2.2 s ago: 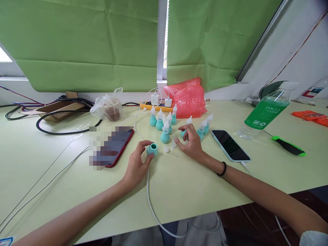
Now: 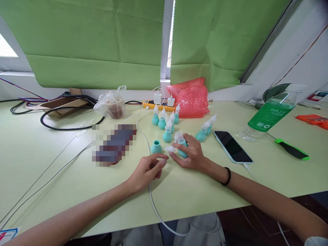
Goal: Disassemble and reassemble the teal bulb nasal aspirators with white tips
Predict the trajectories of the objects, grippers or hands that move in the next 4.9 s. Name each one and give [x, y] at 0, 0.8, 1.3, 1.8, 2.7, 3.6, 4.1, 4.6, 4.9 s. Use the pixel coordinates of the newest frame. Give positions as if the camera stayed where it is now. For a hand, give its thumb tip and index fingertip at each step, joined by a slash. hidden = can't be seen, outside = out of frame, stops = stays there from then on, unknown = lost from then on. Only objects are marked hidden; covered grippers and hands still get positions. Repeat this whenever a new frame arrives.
teal aspirator bulb: [182, 149] [182, 145] [178, 168] [180, 171] [177, 168] [179, 148] [172, 180] [172, 177] [170, 176]
clear plastic aspirator collar: [179, 137] [180, 133] [167, 158] [169, 157] [167, 156] [175, 137] [159, 178] [160, 174] [160, 174]
left hand: [166, 160]/[169, 160] [166, 167]/[169, 169] [166, 162]/[164, 168] [167, 163]/[166, 171] [165, 161]/[165, 163] [166, 161]/[167, 163] [172, 176]/[161, 179] [167, 159]/[157, 176] [166, 159]/[157, 175]
right hand: [171, 154]/[171, 148] [174, 146]/[173, 142] [174, 174]/[163, 175] [175, 174]/[166, 176] [171, 171]/[164, 170] [171, 149]/[168, 145] [170, 189]/[162, 192] [168, 184]/[160, 189] [167, 186]/[156, 189]

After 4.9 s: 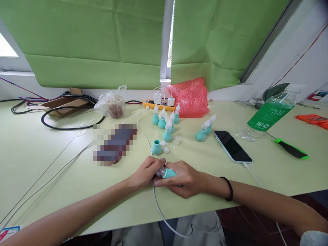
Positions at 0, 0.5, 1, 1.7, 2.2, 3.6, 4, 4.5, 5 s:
teal aspirator bulb: [170, 174] [188, 139] [185, 135] stops
teal aspirator bulb: [200, 135] [200, 135] [200, 135] [201, 135] [176, 161] [163, 167] [178, 179] [180, 179] [177, 177]
white aspirator tip: [206, 124] [206, 124] [206, 124] [200, 135] [195, 145] [175, 145] hidden hidden hidden
clear plastic aspirator collar: [160, 172] [160, 164] [163, 157] [161, 156] [162, 155] hidden hidden hidden hidden
clear plastic aspirator collar: [204, 128] hidden hidden hidden [186, 152] [171, 153] [171, 157] [170, 159] [169, 156]
left hand: [167, 157]/[157, 174] [167, 165]/[164, 162] [163, 161]/[165, 153] [162, 160]/[163, 151] [171, 182]/[168, 164] [172, 173]/[158, 170] [168, 169]/[164, 162] [164, 164]/[169, 163] [164, 164]/[168, 163]
right hand: [168, 185]/[156, 187] [184, 143]/[187, 128] [183, 132]/[181, 128] [201, 124]/[204, 122] [184, 138]/[191, 146] [176, 152]/[177, 155] [172, 161]/[173, 173] [169, 164]/[174, 175] [169, 161]/[175, 170]

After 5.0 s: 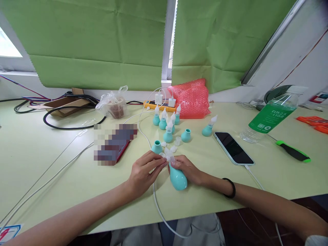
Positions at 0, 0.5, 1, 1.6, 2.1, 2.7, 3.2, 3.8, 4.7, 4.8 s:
teal aspirator bulb: [178, 178] [178, 182] [183, 179] [195, 167] [181, 171] [183, 158] [182, 160] [174, 178] [192, 139] [188, 140]
clear plastic aspirator collar: [170, 157] [170, 160] [173, 160] [179, 154] [178, 157] [181, 150] [176, 155] [162, 178] [166, 167] [166, 164]
left hand: [164, 165]/[169, 164] [164, 165]/[168, 167] [166, 164]/[166, 167] [171, 166]/[169, 170] [172, 165]/[170, 169] [168, 159]/[168, 160] [170, 165]/[168, 162] [172, 177]/[163, 182] [168, 171]/[169, 165] [167, 169]/[168, 162]
right hand: [170, 162]/[175, 171] [169, 167]/[177, 173] [174, 166]/[176, 175] [184, 162]/[186, 171] [171, 167]/[170, 164] [172, 154]/[172, 153] [170, 161]/[173, 161] [172, 180]/[174, 180] [189, 140]/[186, 138] [186, 139]/[183, 137]

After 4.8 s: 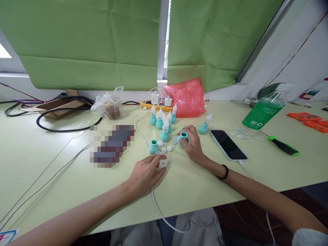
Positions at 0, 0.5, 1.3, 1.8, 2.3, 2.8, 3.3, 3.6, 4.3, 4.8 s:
teal aspirator bulb: [202, 128] [202, 128] [202, 127] [180, 169] [175, 167] [180, 162] [176, 172] [177, 174] [174, 173] [174, 174]
white aspirator tip: [209, 118] [209, 118] [208, 114] [157, 160] [153, 160] hidden hidden hidden hidden hidden
clear plastic aspirator collar: [207, 122] [207, 122] [206, 120] [167, 164] [163, 159] [168, 155] [166, 158] stops
left hand: [163, 168]/[165, 161] [161, 166]/[164, 161] [168, 178]/[172, 155] [160, 172]/[163, 164] [153, 151]/[151, 175] [161, 166]/[164, 161] [164, 163]/[163, 164] [164, 163]/[163, 168] [164, 164]/[164, 163] [161, 162]/[165, 161]
right hand: [182, 138]/[179, 136] [178, 140]/[177, 136] [203, 126]/[205, 123] [175, 173]/[170, 164] [168, 169]/[165, 162] [168, 164]/[171, 156] [173, 157]/[168, 171] stops

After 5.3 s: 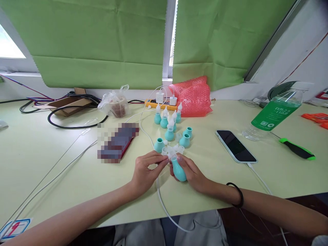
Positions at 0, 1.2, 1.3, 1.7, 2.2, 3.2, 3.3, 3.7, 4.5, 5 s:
teal aspirator bulb: [179, 172] [186, 162] [187, 162] [187, 140] [176, 179] [198, 144] stops
teal aspirator bulb: [170, 135] [170, 135] [170, 135] [170, 135] [170, 135] [170, 135] [170, 135] [170, 135] [169, 134] [162, 170]
white aspirator tip: [171, 123] [171, 123] [171, 123] [171, 123] [171, 123] [171, 123] [171, 123] [171, 123] [171, 121] [175, 153]
clear plastic aspirator collar: [172, 154] [179, 153] [179, 152] [179, 131] [163, 174] [172, 163] [172, 163] [173, 161] hidden hidden
clear plastic aspirator collar: [171, 128] [171, 128] [171, 128] [171, 128] [171, 128] [171, 128] [171, 128] [171, 128] [170, 126] [169, 159]
left hand: [168, 161]/[172, 161] [173, 165]/[174, 168] [172, 164]/[174, 166] [169, 164]/[174, 150] [173, 171]/[161, 180] [166, 166]/[174, 158] [166, 166]/[173, 158] [166, 166]/[168, 167] [168, 169]/[172, 164] [170, 169]/[170, 167]
right hand: [178, 156]/[171, 168] [173, 166]/[174, 165] [173, 165]/[174, 165] [176, 140]/[176, 141] [168, 180]/[170, 179] [192, 146]/[190, 141] [192, 147]/[190, 142] [197, 145]/[196, 137] [172, 116]/[175, 118] [174, 149]/[179, 153]

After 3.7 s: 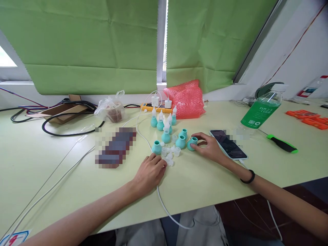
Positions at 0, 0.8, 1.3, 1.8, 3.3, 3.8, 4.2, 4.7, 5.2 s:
teal aspirator bulb: [166, 137] [166, 136] [160, 171] [158, 171] [157, 176] [157, 177] [157, 175] [154, 164] [159, 168]
white aspirator tip: [167, 126] [167, 124] [171, 153] [176, 141] hidden hidden hidden hidden hidden
clear plastic aspirator collar: [167, 131] [166, 129] [166, 160] [168, 161] [159, 155] [159, 155] [158, 153] [161, 150] [169, 161]
left hand: [164, 167]/[166, 168] [166, 170]/[170, 165] [168, 170]/[168, 168] [169, 170]/[164, 169] [164, 161]/[157, 165] [164, 163]/[157, 166] [162, 158]/[156, 162] [162, 157]/[161, 161] [169, 167]/[165, 169]
right hand: [192, 145]/[191, 138] [168, 119]/[170, 121] [170, 150]/[174, 154] [177, 136]/[181, 147] [165, 158]/[164, 159] [166, 159]/[165, 161] [170, 152]/[169, 153] [173, 141]/[173, 143] [168, 156]/[169, 155]

